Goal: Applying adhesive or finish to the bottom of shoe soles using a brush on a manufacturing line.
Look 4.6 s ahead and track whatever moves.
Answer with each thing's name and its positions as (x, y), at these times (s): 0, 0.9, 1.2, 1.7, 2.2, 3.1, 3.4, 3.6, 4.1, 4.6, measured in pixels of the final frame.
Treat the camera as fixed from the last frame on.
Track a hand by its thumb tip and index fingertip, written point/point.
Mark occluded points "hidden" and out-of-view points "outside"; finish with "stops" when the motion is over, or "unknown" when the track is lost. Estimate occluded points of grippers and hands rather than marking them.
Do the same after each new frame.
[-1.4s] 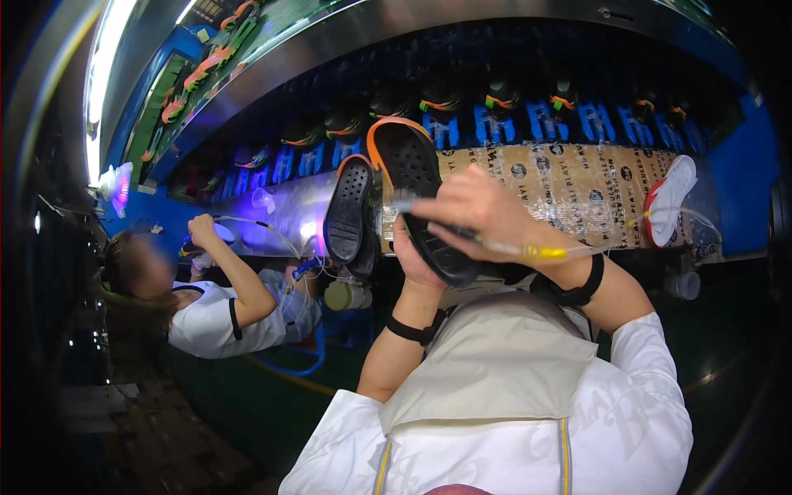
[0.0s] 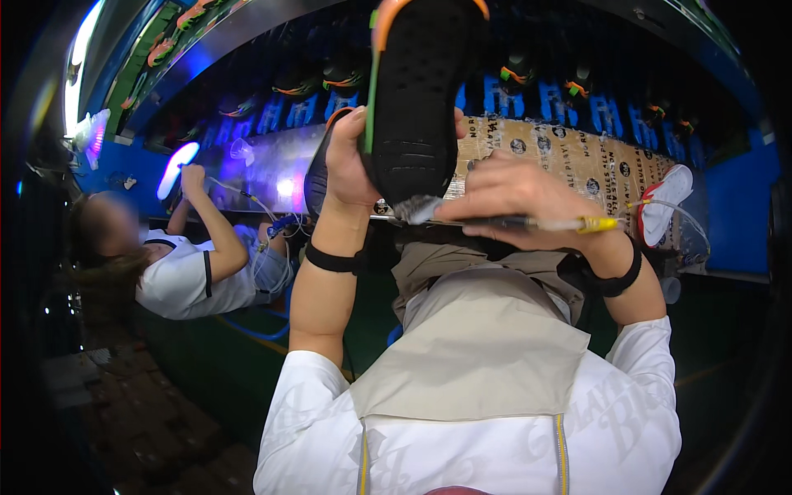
black shoe sole with orange and green trim: (417, 99) (457, 134) (455, 129) (456, 126) (449, 135) (446, 156) (438, 150) (433, 153) (409, 155) outside
black glue brush with yellow connector and tube: (497, 222) (521, 232) (511, 233) (505, 230) (506, 180) (525, 159) (525, 168) (522, 175) (539, 168) (525, 161)
left hand: (356, 104)/(439, 89) (422, 102)/(455, 108) (415, 110)/(450, 106) (405, 116)/(449, 109) (392, 128)/(455, 128) (407, 160)/(439, 141) (407, 159)/(431, 138) (400, 160)/(431, 144) (361, 159)/(421, 143) outside
right hand: (469, 233)/(447, 211) (490, 230)/(462, 214) (481, 246)/(453, 227) (475, 252)/(452, 229) (479, 191)/(467, 174) (498, 158)/(487, 152) (506, 164)/(497, 158) (500, 175)/(492, 168) (530, 165)/(531, 148) (519, 162)/(519, 143)

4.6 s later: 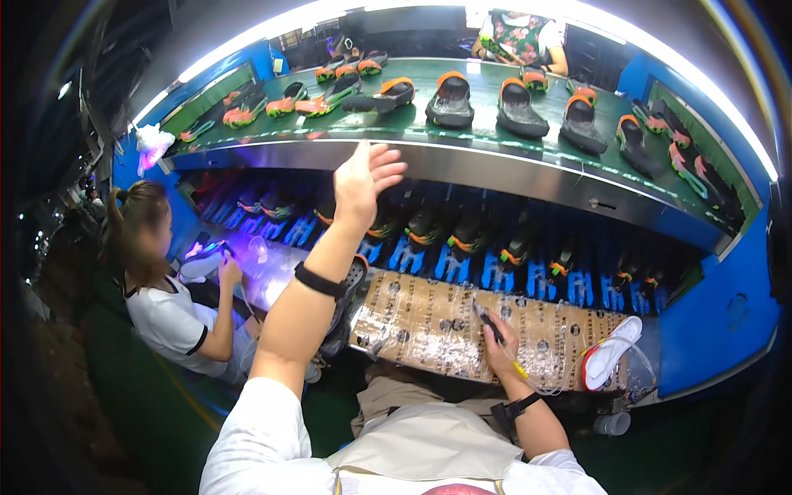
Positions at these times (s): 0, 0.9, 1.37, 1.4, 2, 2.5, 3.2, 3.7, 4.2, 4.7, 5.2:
black shoe sole with orange and green trim: (329, 98) (329, 98) (303, 115) (301, 117) (375, 285) (394, 325) (398, 322) (404, 334) (376, 307) (354, 279) (357, 258)
black glue brush with yellow connector and tube: (493, 327) (491, 332) (489, 329) (491, 331) (506, 323) (449, 308) (453, 351) (440, 305) (421, 345) (418, 366) (426, 339)
left hand: (362, 141)/(381, 143) (328, 112)/(324, 97) (315, 119)/(290, 120) (318, 126)/(292, 124) (374, 290)/(386, 280) (358, 309)/(408, 304) (367, 302)/(410, 301) (374, 307)/(418, 305) (346, 288)/(393, 287) (311, 262)/(375, 258) (307, 230)/(389, 232)
right hand: (487, 327)/(490, 312) (484, 331)/(488, 315) (483, 329)/(485, 316) (483, 329)/(485, 316) (491, 319)/(489, 312) (428, 306)/(423, 301) (428, 357)/(422, 347) (416, 316)/(410, 298) (399, 354)/(389, 341) (394, 362)/(383, 347) (401, 345)/(388, 324)

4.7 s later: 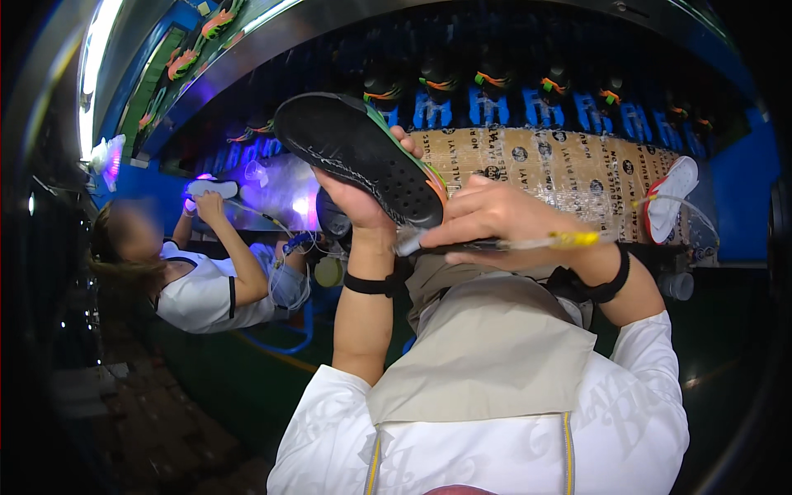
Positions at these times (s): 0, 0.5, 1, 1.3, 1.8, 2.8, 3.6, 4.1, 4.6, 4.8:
black shoe sole with orange and green trim: (361, 156) (356, 120) (441, 118) (457, 132) (386, 156) (439, 180) (426, 183) (412, 176) (395, 165) (382, 164)
black glue brush with yellow connector and tube: (483, 245) (486, 207) (493, 202) (490, 196) (533, 157) (465, 197) (446, 179) (449, 208) (451, 218) (459, 206)
left hand: (306, 160)/(383, 123) (277, 123)/(388, 80) (405, 65)/(456, 84) (455, 73)/(466, 117) (320, 155)/(373, 128) (413, 197)/(447, 176) (394, 197)/(439, 171) (381, 199)/(425, 168) (367, 190)/(403, 160) (356, 182)/(398, 151)
right hand: (450, 247)/(431, 233) (454, 223)/(429, 200) (466, 233)/(437, 216) (462, 219)/(432, 200) (509, 170)/(498, 155) (437, 186)/(440, 175) (428, 167)/(418, 146) (425, 208)/(410, 189) (430, 217)/(414, 201) (434, 226)/(417, 210)

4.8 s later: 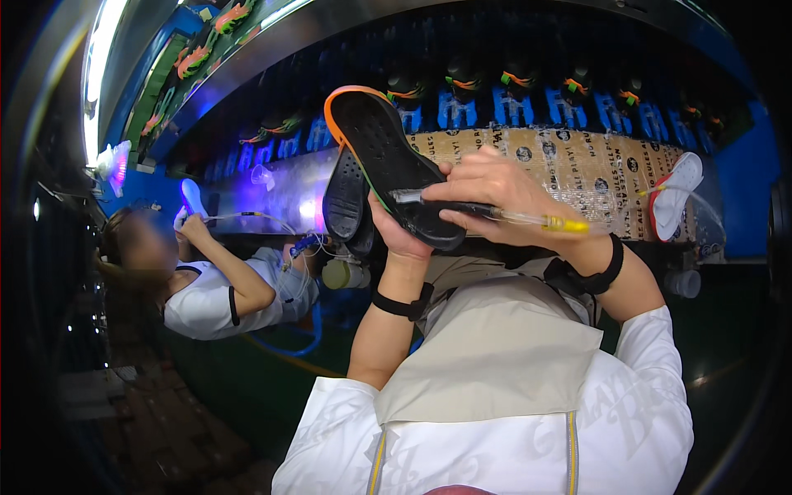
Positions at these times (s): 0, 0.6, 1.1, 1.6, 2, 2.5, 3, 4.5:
black shoe sole with orange and green trim: (392, 167) (368, 140) (429, 131) (449, 147) (444, 165) (441, 163) (429, 156) outside
black glue brush with yellow connector and tube: (473, 208) (489, 220) (507, 245) (510, 235) (503, 180) (517, 152) (522, 172) (535, 181)
left hand: (367, 186)/(409, 154) (328, 162)/(409, 134) (369, 127)/(438, 122) (407, 128)/(442, 134) (406, 162)/(452, 155) (414, 181)/(446, 159) (411, 182)/(427, 152) outside
right hand: (448, 229)/(431, 212) (464, 249)/(443, 232) (481, 256)/(453, 243) (483, 247)/(461, 236) (482, 166)/(468, 142) (491, 159)/(482, 147) (502, 174)/(493, 165) (524, 182)/(523, 165)

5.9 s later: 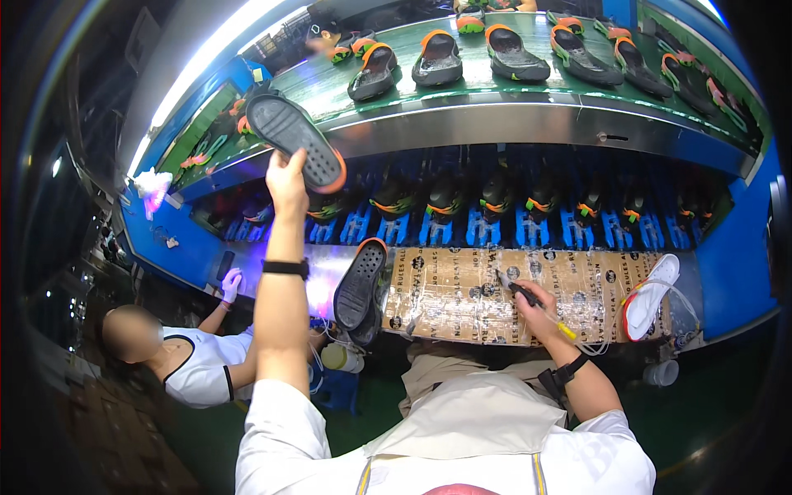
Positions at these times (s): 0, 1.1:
black shoe sole with orange and green trim: (296, 141) (455, 304)
black glue brush with yellow connector and tube: (527, 295) (471, 289)
left hand: (305, 147)/(298, 138) (416, 284)/(452, 271)
right hand: (519, 296)/(518, 285) (456, 290)/(452, 278)

